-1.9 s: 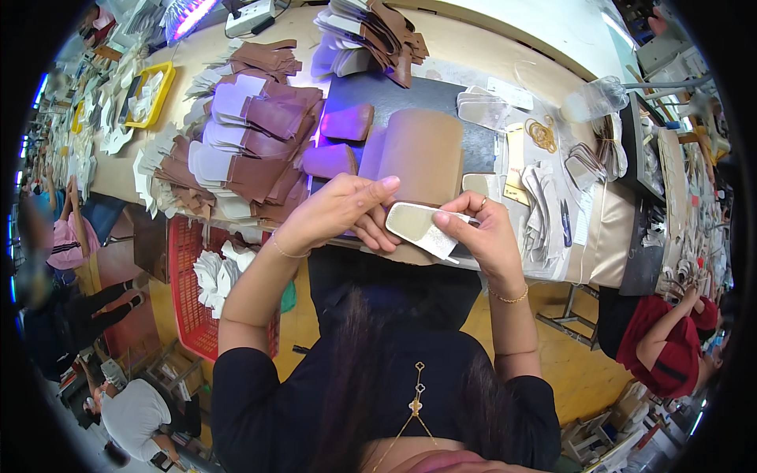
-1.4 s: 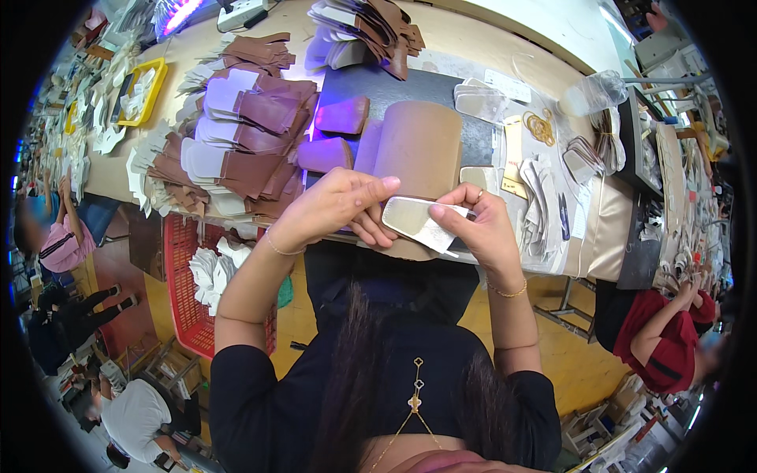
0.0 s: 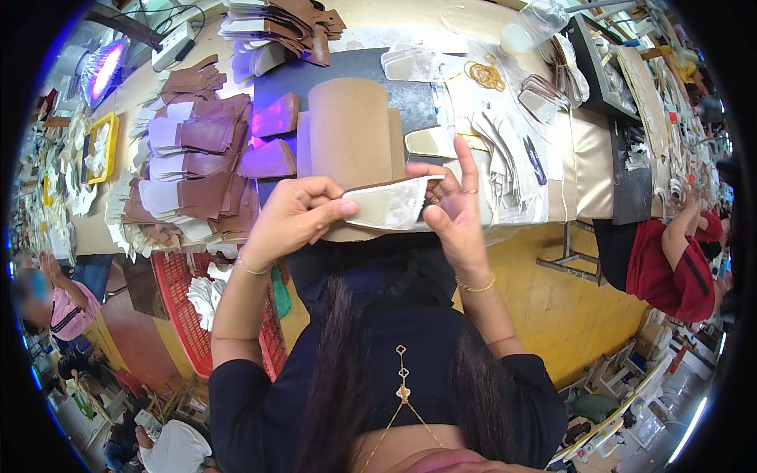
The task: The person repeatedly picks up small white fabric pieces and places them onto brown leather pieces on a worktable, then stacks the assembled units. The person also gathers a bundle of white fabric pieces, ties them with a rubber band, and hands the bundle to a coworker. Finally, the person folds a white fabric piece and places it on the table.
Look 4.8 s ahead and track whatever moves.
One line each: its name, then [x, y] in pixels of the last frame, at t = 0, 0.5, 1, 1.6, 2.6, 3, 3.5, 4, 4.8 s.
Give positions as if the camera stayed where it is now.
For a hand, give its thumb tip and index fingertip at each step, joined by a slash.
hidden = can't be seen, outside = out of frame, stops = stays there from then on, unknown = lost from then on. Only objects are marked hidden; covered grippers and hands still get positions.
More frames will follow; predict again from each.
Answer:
white fabric piece: [388, 205] [419, 146] stops
brown leather piece: [276, 116] [276, 116] [276, 116] [276, 116] [280, 115] [279, 116] [280, 117] [347, 194] [321, 205]
white fabric piece: hidden hidden [407, 66] [420, 78] [434, 82] [439, 96] [546, 90] [453, 138] [367, 192]
left hand: [352, 204]/[344, 212] [265, 124]/[259, 109] [265, 123]/[260, 113] [260, 164]/[251, 150] [269, 117]/[261, 110] [270, 119]/[260, 114] [274, 127]/[264, 126] [345, 171]/[334, 185] [325, 155]/[333, 194]
right hand: [426, 208]/[453, 143] [443, 127]/[445, 108] [423, 75]/[413, 57] [427, 72]/[427, 66] [444, 82]/[443, 80] [448, 98]/[449, 95] [551, 103]/[551, 88] [480, 141]/[475, 135] [371, 170]/[383, 176]

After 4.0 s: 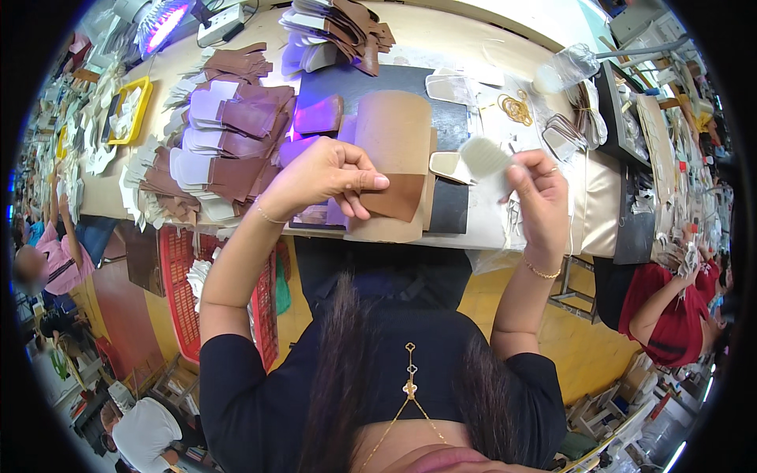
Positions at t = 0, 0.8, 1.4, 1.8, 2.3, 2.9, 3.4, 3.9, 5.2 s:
brown leather piece: [390, 196] [364, 203] [393, 217] [379, 213] hidden hidden hidden hidden hidden
white fabric piece: [488, 162] [402, 199] [399, 199] [378, 199] [449, 175] [453, 167] stops
brown leather piece: hidden [307, 153] [307, 153] [307, 153] [307, 153] [307, 153] [307, 153] [310, 155] [372, 200]
white fabric piece: hidden hidden hidden hidden hidden [449, 88] [444, 87] [459, 101] [421, 194]
left hand: [387, 176]/[372, 187] [370, 158]/[368, 196] [375, 188]/[365, 199] [370, 187]/[359, 199] [366, 159]/[367, 163] [309, 121]/[302, 109] [294, 142]/[289, 132] [295, 153]/[287, 148] [362, 159]/[357, 191]
right hand: [512, 169]/[507, 163] [409, 180]/[418, 188] [417, 173]/[438, 156] [372, 257]/[383, 169] [457, 185]/[458, 163] [460, 111]/[456, 86] [454, 97]/[449, 91] [456, 95]/[456, 94] [430, 178]/[431, 177]

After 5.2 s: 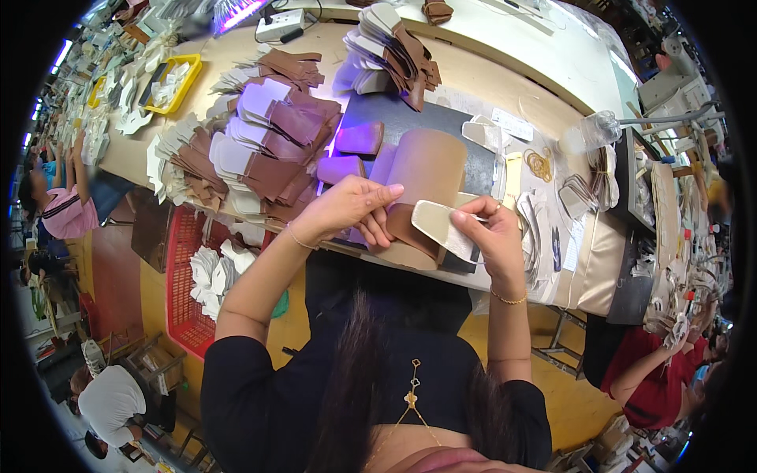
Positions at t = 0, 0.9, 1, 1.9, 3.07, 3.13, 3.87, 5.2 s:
brown leather piece: [405, 225] [386, 226] [386, 226] hidden hidden hidden hidden hidden
white fabric piece: [444, 228] [422, 232] [422, 232] hidden [476, 216] [476, 216] [476, 216] hidden
white fabric piece: hidden hidden hidden hidden [481, 137] [481, 137] [481, 155] [483, 210]
left hand: [397, 186]/[385, 215] [400, 191]/[392, 222] [401, 191]/[391, 222] [400, 211]/[390, 219] [329, 174]/[326, 158] [329, 175]/[326, 159] [332, 170]/[326, 162] [330, 185]/[319, 182]
right hand: [455, 215]/[456, 215] [431, 218]/[436, 217] [429, 218]/[436, 217] [371, 271]/[382, 195] [488, 170]/[492, 150] [489, 156]/[491, 136] [481, 154]/[485, 145] [489, 210]/[489, 203]

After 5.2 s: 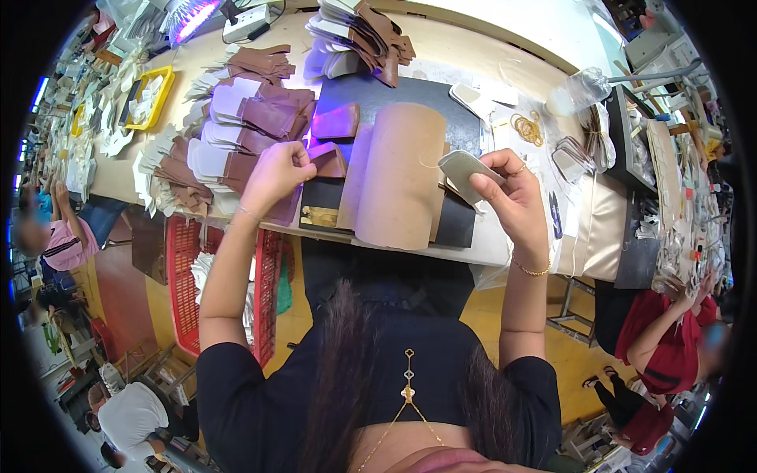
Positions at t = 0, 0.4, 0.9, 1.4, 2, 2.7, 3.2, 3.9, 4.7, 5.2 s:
brown leather piece: [326, 160] [411, 227] [378, 204] [377, 208] [397, 223] [401, 225] hidden hidden hidden hidden
white fabric piece: [470, 176] [481, 188] [413, 211] [413, 211] [409, 210] [413, 215] [460, 184] [459, 187] [459, 187] hidden
brown leather piece: hidden [336, 117] [336, 117] [336, 117] [336, 117] [336, 117] [336, 117] [341, 118] [337, 128] [387, 196]
white fabric piece: hidden hidden [469, 96] [469, 96] [469, 96] [469, 96] [469, 96] [467, 95] [479, 107] [426, 203]
left hand: [312, 169]/[300, 168] [393, 196]/[383, 193] [384, 163]/[381, 199] [385, 168]/[383, 201] [387, 194]/[376, 204] [388, 199]/[379, 209] [311, 142]/[308, 131] [325, 120]/[320, 114] [329, 133]/[322, 132] [384, 160]/[378, 184]
right hand: [474, 176]/[475, 169] [494, 178]/[490, 169] [424, 197]/[427, 196] [422, 196]/[426, 196] [420, 200]/[445, 174] [453, 239]/[462, 182] [476, 178]/[480, 167] [479, 102]/[483, 92] [484, 111]/[478, 105] [440, 187]/[440, 184]

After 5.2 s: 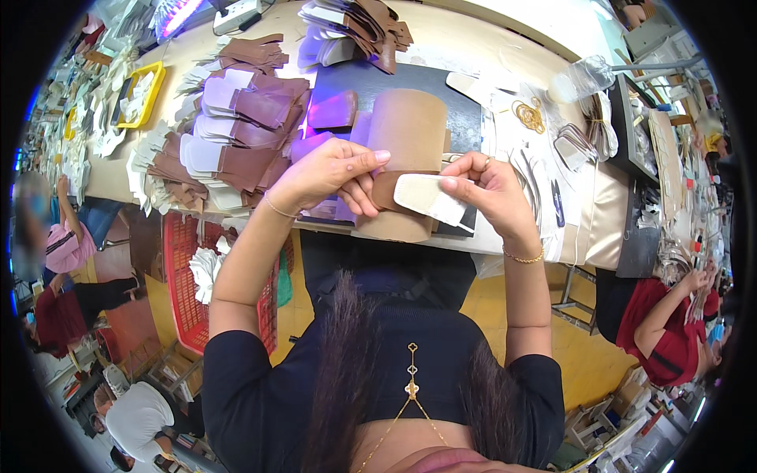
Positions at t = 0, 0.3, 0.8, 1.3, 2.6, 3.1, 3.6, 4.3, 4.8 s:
brown leather piece: [388, 192] [378, 191] [376, 193] [393, 211] hidden hidden hidden hidden hidden
white fabric piece: [429, 199] [415, 194] [411, 194] [410, 196] [447, 203] [462, 188] [462, 188] [462, 188] hidden
brown leather piece: [332, 111] [332, 111] [332, 111] [332, 111] [332, 111] [332, 111] [340, 111] [403, 184] [374, 183]
white fabric piece: [468, 88] [468, 88] [468, 88] [468, 88] [468, 88] [468, 88] [465, 86] [494, 79] [412, 190]
left hand: [384, 154]/[378, 179] [382, 150]/[379, 182] [385, 153]/[381, 183] [391, 180]/[382, 187] [382, 180]/[380, 183] [321, 112]/[318, 103] [325, 113]/[320, 110] [395, 158]/[390, 163] [375, 147]/[369, 183]
right hand: [443, 182]/[443, 177] [424, 177]/[429, 174] [421, 176]/[425, 175] [421, 180]/[427, 175] [466, 207]/[472, 177] [476, 130]/[481, 111] [475, 93]/[482, 83] [508, 83]/[507, 82] [424, 172]/[430, 175]

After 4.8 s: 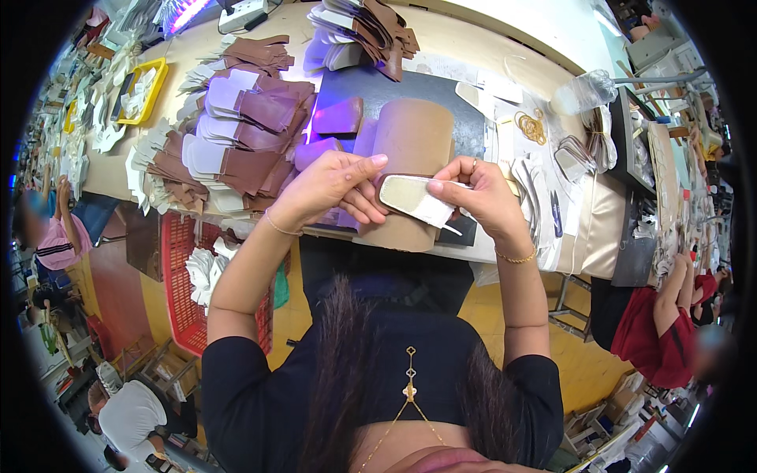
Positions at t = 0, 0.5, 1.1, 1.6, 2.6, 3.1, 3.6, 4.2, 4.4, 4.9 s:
brown leather piece: [381, 193] [396, 213] [409, 193] [420, 174] hidden hidden hidden hidden hidden hidden
white fabric piece: [416, 200] [415, 198] [429, 186] [404, 194] [460, 203] [460, 203] [460, 203] [460, 203] hidden hidden
brown leather piece: hidden hidden hidden hidden [326, 157] [326, 157] [328, 158] [405, 207] [389, 200] [383, 207]
white fabric piece: [475, 98] [475, 98] [475, 98] [475, 98] [475, 98] [472, 96] [472, 98] [513, 160] [438, 211] [414, 210]
left hand: [382, 156]/[374, 191] [388, 174]/[382, 193] [375, 176]/[376, 181] [381, 180]/[374, 188] [310, 129]/[307, 119] [308, 157]/[302, 150] [306, 165]/[298, 162] [395, 181]/[387, 186] [386, 167]/[374, 193] [383, 164]/[378, 204]
right hand: [429, 183]/[434, 185] [423, 182]/[434, 184] [353, 247]/[359, 164] [433, 241]/[454, 165] [484, 145]/[491, 128] [483, 106]/[487, 90] [486, 102]/[490, 102] [525, 153]/[525, 144] [447, 196]/[453, 194] [423, 195]/[429, 198]

